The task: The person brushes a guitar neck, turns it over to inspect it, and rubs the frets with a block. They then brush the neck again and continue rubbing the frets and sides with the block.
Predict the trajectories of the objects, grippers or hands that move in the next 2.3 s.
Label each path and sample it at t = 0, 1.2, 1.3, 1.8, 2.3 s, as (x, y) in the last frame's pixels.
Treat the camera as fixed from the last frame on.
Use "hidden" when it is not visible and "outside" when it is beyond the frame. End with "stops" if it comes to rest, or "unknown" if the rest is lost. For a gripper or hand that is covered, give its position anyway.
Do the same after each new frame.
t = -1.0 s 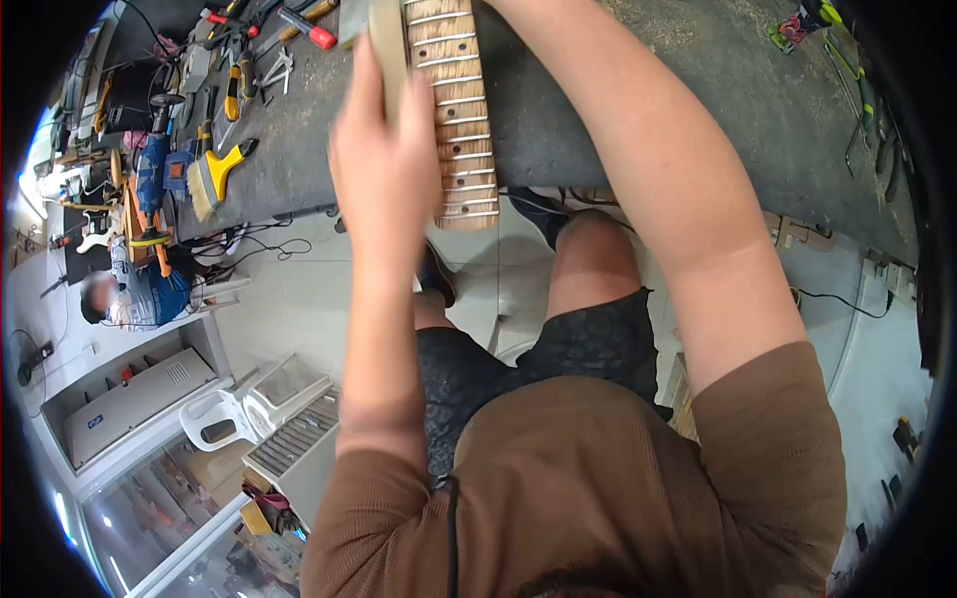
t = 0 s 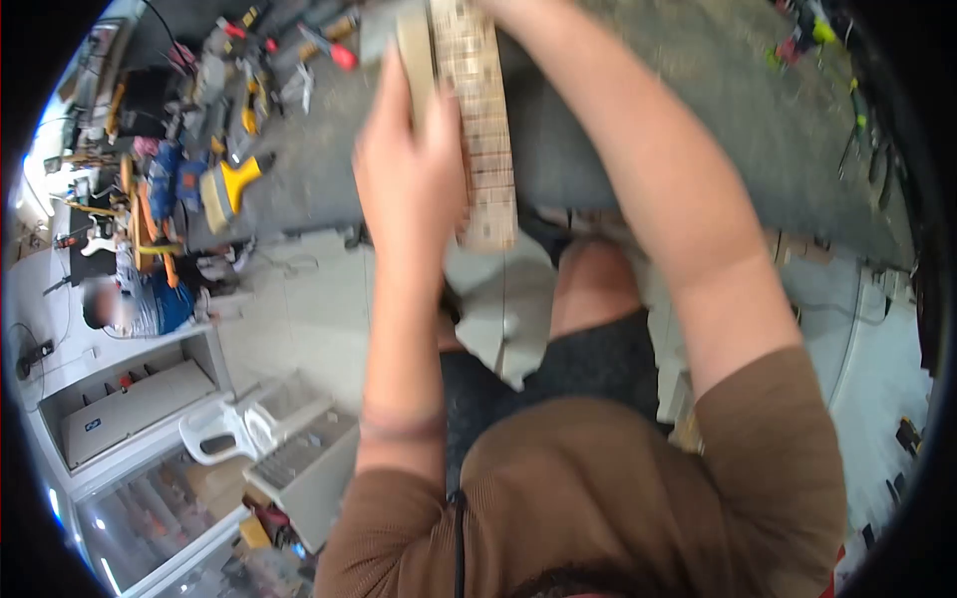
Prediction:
long tan sanding block: hidden outside (416, 70) (422, 126) (423, 138)

